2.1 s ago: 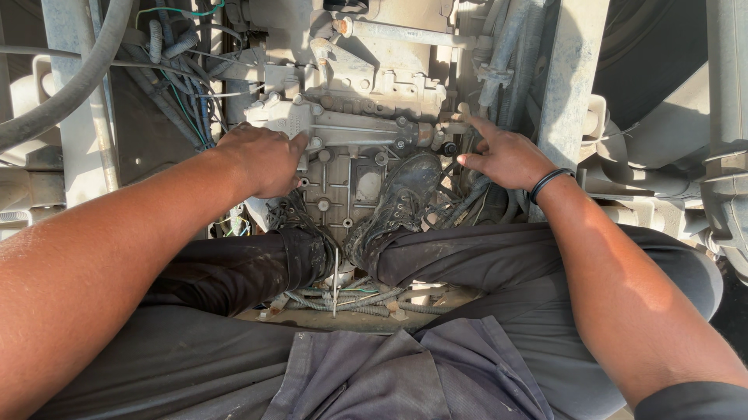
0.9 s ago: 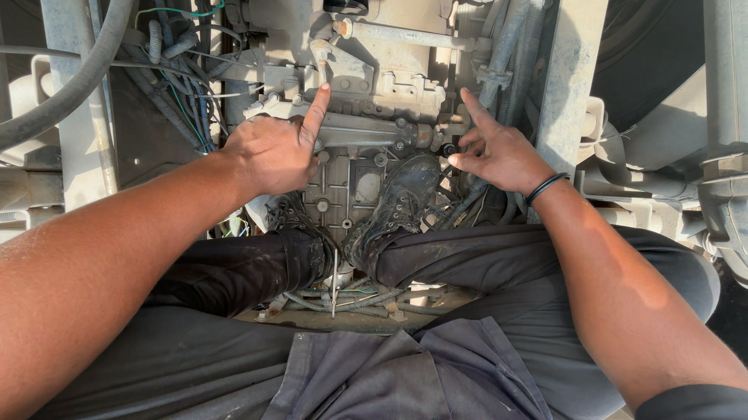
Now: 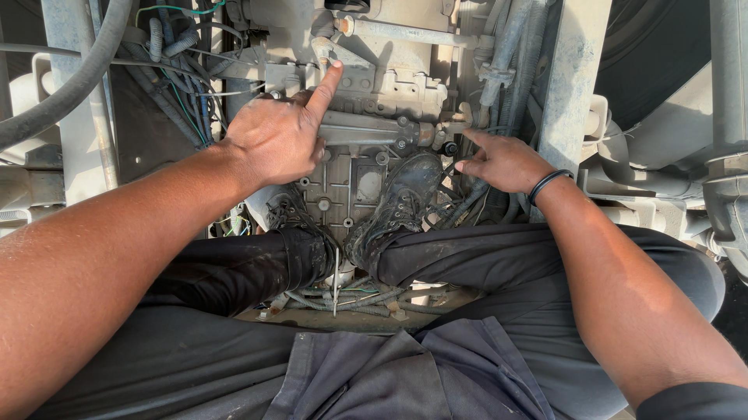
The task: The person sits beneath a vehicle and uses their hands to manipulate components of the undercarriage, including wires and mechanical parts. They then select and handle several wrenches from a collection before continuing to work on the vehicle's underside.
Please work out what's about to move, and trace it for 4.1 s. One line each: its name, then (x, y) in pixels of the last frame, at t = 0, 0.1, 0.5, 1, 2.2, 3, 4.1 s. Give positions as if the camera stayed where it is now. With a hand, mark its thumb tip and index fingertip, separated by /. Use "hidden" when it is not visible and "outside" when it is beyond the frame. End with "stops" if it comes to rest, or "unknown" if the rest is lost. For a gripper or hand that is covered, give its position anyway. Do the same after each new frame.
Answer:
left hand: (316, 146)/(328, 57) (319, 143)/(326, 54) (319, 134)/(325, 46) (312, 126)/(284, 41) (305, 165)/(301, 146) (285, 171)/(285, 161) (279, 173)/(284, 165)

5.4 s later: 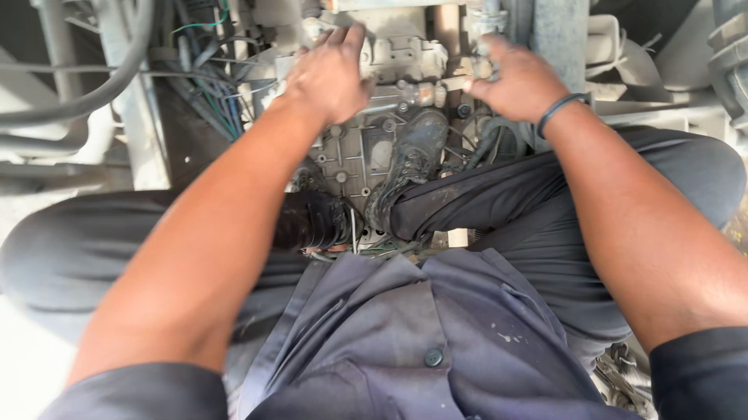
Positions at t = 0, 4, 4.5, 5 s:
right hand: (468, 85)/(488, 34) (463, 109)/(460, 96) (475, 94)/(472, 81) (461, 120)/(462, 105)

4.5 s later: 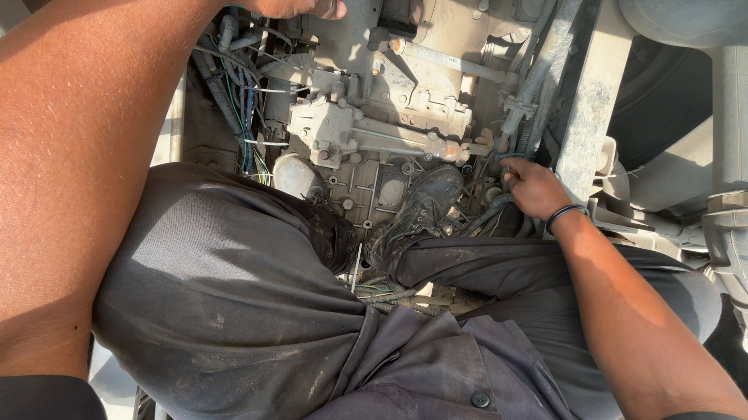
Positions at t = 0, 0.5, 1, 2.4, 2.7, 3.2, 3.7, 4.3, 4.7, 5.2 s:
bunch of steel wrenches: hidden hidden hidden hidden (279, 236) (293, 232) (300, 227) (303, 227) (301, 232) (290, 220)
left hand: (400, 31)/(379, 20) (425, 5)/outside (260, 232)/(277, 216) (288, 238)/(276, 241) (280, 266)/(277, 256) (301, 250)/(284, 227) (302, 242)/(294, 226) (301, 231)/(295, 230) (308, 240)/(297, 235) (297, 225)/(286, 233)
right hand: (508, 175)/(504, 161) (485, 190)/(486, 176) (478, 192)/(475, 179) (495, 193)/(491, 181) (453, 160)/(437, 153) (318, 124)/(325, 102) (296, 137)/(293, 132) (299, 132)/(293, 130) (299, 132)/(291, 132) (310, 125)/(309, 128)

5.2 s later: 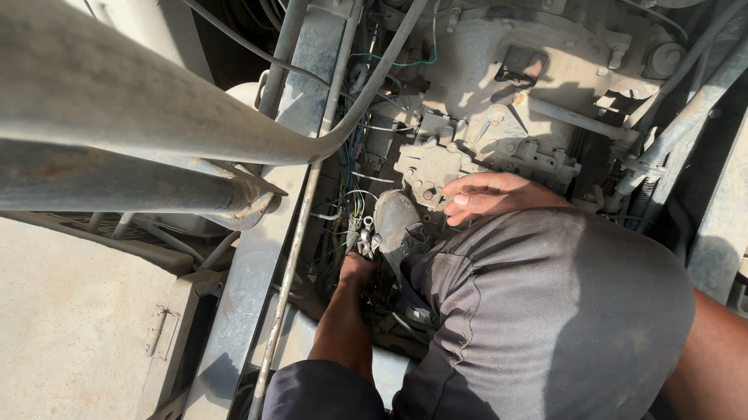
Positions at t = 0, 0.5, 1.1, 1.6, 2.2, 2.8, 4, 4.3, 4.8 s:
bunch of steel wrenches: (370, 254) (367, 249) (364, 246) (344, 276) (321, 277) (634, 131) (555, 237) (537, 239) (531, 239)
left hand: (380, 262)/(366, 267) (380, 246)/(370, 256) (368, 227)/(368, 231) (355, 241)/(354, 251) (352, 272)/(341, 272) (639, 159)/(639, 110) (598, 225)/(600, 221) (574, 225)/(573, 222) (570, 223)/(564, 221)
right hand: (462, 198)/(448, 193) (451, 197)/(437, 196) (451, 197)/(437, 199) (455, 207)/(435, 192) (477, 210)/(468, 215) (677, 248)/(648, 244) (562, 248)/(547, 251) (544, 247)/(530, 253) (538, 248)/(522, 255)

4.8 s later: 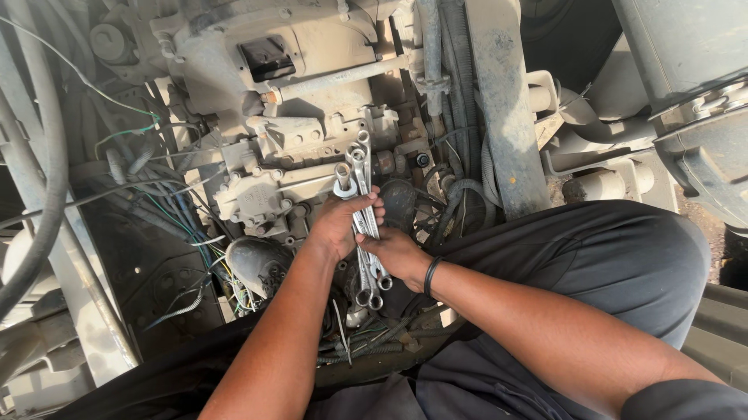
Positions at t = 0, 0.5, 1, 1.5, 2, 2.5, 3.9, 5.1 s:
left hand: (372, 196)/(375, 191) (362, 192)/(368, 185) (354, 198)/(367, 181) (347, 207)/(364, 182) (348, 202)/(362, 181) (356, 187)/(359, 186) (359, 199)/(362, 192) (363, 194)/(364, 190)
right hand: (359, 237)/(356, 247) (359, 234)/(353, 242) (359, 233)/(352, 239) (359, 230)/(351, 235) (361, 228)/(354, 231) (359, 232)/(357, 235) (359, 228)/(355, 236) (357, 226)/(369, 237)

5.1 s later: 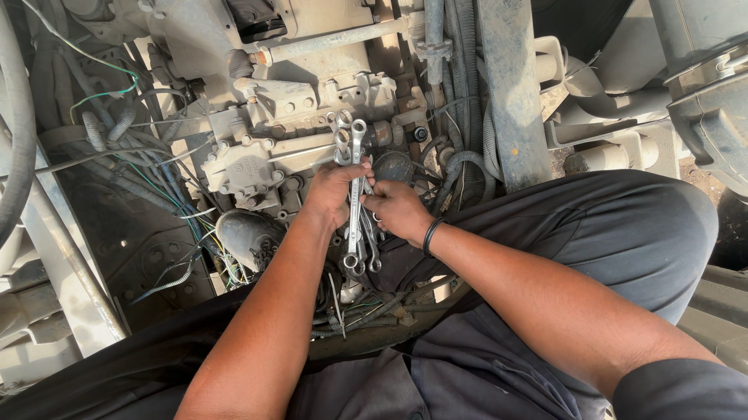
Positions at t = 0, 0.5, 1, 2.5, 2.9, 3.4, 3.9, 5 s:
bunch of steel wrenches: (355, 196) (350, 196) (346, 195) (359, 205) (357, 209) (334, 198) (296, 105) outside
single steel ring wrench: hidden (372, 155) (367, 150) (370, 184) (368, 188) (400, 148) (401, 153) (387, 193)
left hand: (366, 165)/(368, 162) (360, 164)/(361, 166) (348, 157)/(357, 154) (378, 170)/(379, 164) (371, 167)/(370, 175) (338, 162)/(343, 168) (320, 96)/(328, 97) outside
right hand: (360, 198)/(372, 210) (375, 182)/(377, 192) (383, 184)/(382, 186) (361, 219)/(365, 219) (359, 209)/(361, 217) (391, 159)/(399, 172) (396, 155)/(385, 159) (386, 199)/(377, 201)

